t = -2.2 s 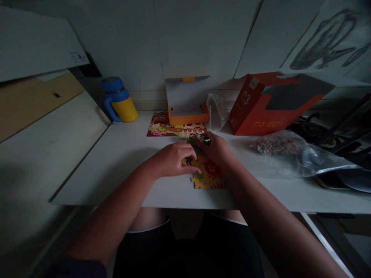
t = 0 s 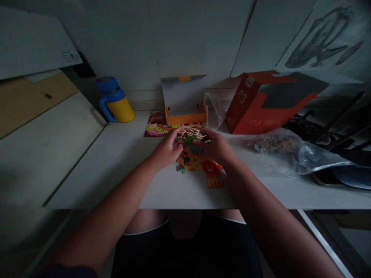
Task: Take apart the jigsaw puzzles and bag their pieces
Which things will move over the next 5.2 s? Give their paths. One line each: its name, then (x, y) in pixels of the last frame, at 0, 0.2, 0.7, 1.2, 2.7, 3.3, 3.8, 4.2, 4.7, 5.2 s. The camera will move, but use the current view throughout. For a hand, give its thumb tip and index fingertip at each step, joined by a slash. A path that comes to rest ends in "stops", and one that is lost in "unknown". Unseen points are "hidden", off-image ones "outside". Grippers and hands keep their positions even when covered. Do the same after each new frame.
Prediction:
stack of puzzle pieces: (193, 137) (193, 140) (214, 135) (194, 140) (192, 139) (197, 137) (200, 134) (193, 137) (184, 152) (183, 152)
left hand: (182, 145)/(186, 128) (179, 141)/(182, 131) (177, 144)/(180, 141) (177, 156)/(174, 142) (178, 139)/(183, 138) (187, 156)/(182, 139) (183, 147)/(183, 137) (176, 137)/(180, 130) (179, 144)/(178, 138) (183, 140)/(183, 142)
right hand: (193, 142)/(194, 135) (193, 146)/(195, 139) (211, 136)/(215, 136) (195, 142)/(199, 142) (193, 145)/(196, 137) (196, 139)/(200, 140) (199, 134)/(202, 137) (193, 140)/(196, 137) (184, 159)/(184, 149) (183, 160)/(185, 145)

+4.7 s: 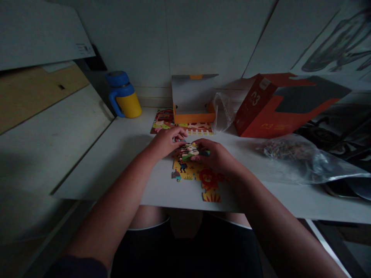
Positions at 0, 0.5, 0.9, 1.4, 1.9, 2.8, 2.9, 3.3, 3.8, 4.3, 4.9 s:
stack of puzzle pieces: (191, 151) (191, 151) (190, 150) (206, 135) (211, 136) (210, 132) (215, 129) (206, 133) (204, 136) stops
gray and green puzzle piece: hidden hidden hidden hidden (200, 147) (198, 142) (200, 142) (194, 128) hidden hidden hidden
left hand: (186, 143)/(186, 137) (191, 139)/(191, 141) (185, 128)/(190, 137) (191, 132)/(195, 136) (203, 160)/(199, 143) (201, 145)/(201, 144) (200, 141)/(198, 142) (193, 134)/(193, 135) (195, 144)/(195, 147) (192, 142)/(196, 132) (192, 146)/(197, 132)
right hand: (192, 158)/(192, 148) (190, 159)/(192, 144) (191, 159)/(193, 148) (204, 140)/(208, 136) (210, 135)/(214, 141) (211, 131)/(208, 131) (214, 129)/(212, 128) (208, 132)/(205, 131) (206, 134)/(201, 133) (198, 144)/(201, 133) (200, 142)/(203, 133)

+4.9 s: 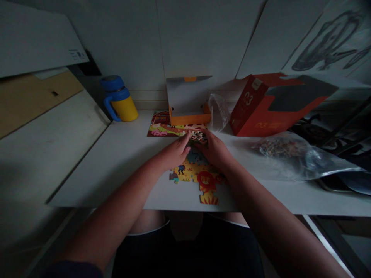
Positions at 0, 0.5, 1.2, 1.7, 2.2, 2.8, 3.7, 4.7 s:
stack of puzzle pieces: (198, 138) (200, 137) (193, 146) (191, 150) (191, 148) (200, 140) (209, 131) (207, 131)
left hand: (189, 148)/(193, 134) (178, 170)/(176, 154) (175, 147)/(182, 143) (182, 143)/(187, 144) (182, 138)/(187, 134) (195, 177)/(193, 155) (191, 157)/(197, 150) (189, 145)/(187, 142)
right hand: (197, 144)/(200, 134) (198, 139)/(198, 139) (192, 150)/(190, 145) (189, 161)/(189, 146) (189, 155)/(192, 141) (197, 145)/(201, 136) (207, 131)/(204, 131) (202, 136)/(209, 129)

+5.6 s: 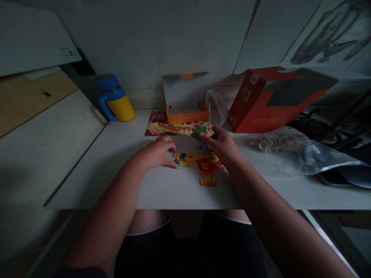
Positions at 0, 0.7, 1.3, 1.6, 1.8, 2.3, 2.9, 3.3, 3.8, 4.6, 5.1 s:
stack of puzzle pieces: (202, 133) (192, 147) (197, 139) (198, 135) (197, 136) (193, 144) (198, 143) (201, 140) (208, 140) (197, 140) (218, 134)
yellow puzzle piece with gray rock: (179, 160) (180, 158) (179, 146) (182, 136) (183, 139) hidden hidden hidden hidden hidden hidden
left hand: (177, 168)/(176, 153) (177, 168)/(180, 154) (180, 148)/(180, 140) (183, 137)/(182, 135) (189, 140)/(186, 138) (190, 152)/(188, 148) (191, 171)/(193, 152) (191, 171)/(188, 156) (190, 168)/(187, 155) (186, 145)/(186, 137) (193, 150)/(192, 142)
right hand: (199, 134)/(202, 132) (193, 145)/(190, 146) (198, 138)/(193, 141) (199, 133)/(196, 135) (199, 133)/(195, 136) (199, 138)/(191, 142) (200, 138)/(195, 141) (204, 134)/(199, 137) (209, 135)/(205, 139) (197, 149)/(195, 131) (214, 132)/(217, 133)

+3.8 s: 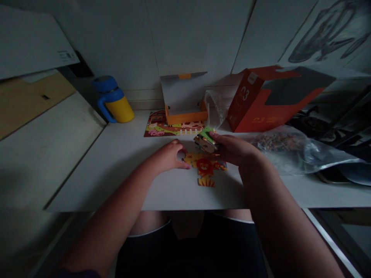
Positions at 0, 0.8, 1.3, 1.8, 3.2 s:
stack of puzzle pieces: (206, 141) (196, 141) (217, 135) (204, 137) (188, 147)
blue elephant puzzle piece: hidden hidden (201, 149) (189, 154) hidden
left hand: (189, 169)/(186, 155) (184, 145)/(184, 137) (192, 150)/(191, 142) (193, 167)/(188, 151) (182, 138)/(185, 137)
right hand: (208, 135)/(203, 139) (196, 149)/(194, 132) (213, 132)/(215, 133) (203, 134)/(205, 137) (186, 157)/(186, 135)

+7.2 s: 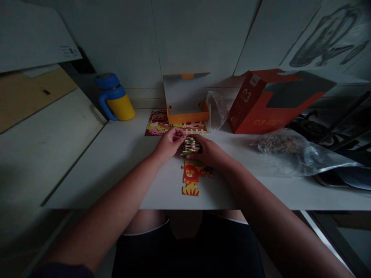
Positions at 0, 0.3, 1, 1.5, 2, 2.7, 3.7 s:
stack of puzzle pieces: (191, 145) (189, 145) (213, 127) (212, 128) (202, 135) (190, 145) (196, 138)
red lion puzzle piece: (190, 173) (190, 173) (191, 172) (189, 167) (181, 141) hidden hidden
red and yellow puzzle piece: hidden hidden hidden hidden (189, 170) (189, 170) (176, 151)
left hand: (186, 136)/(184, 135) (184, 130)/(188, 131) (192, 189)/(191, 164) (191, 181)/(191, 159) (182, 144)/(181, 140) (180, 142)/(187, 138) (175, 152)/(179, 144)
right hand: (187, 157)/(187, 136) (186, 156)/(185, 138) (205, 130)/(215, 123) (205, 130)/(214, 122) unknown

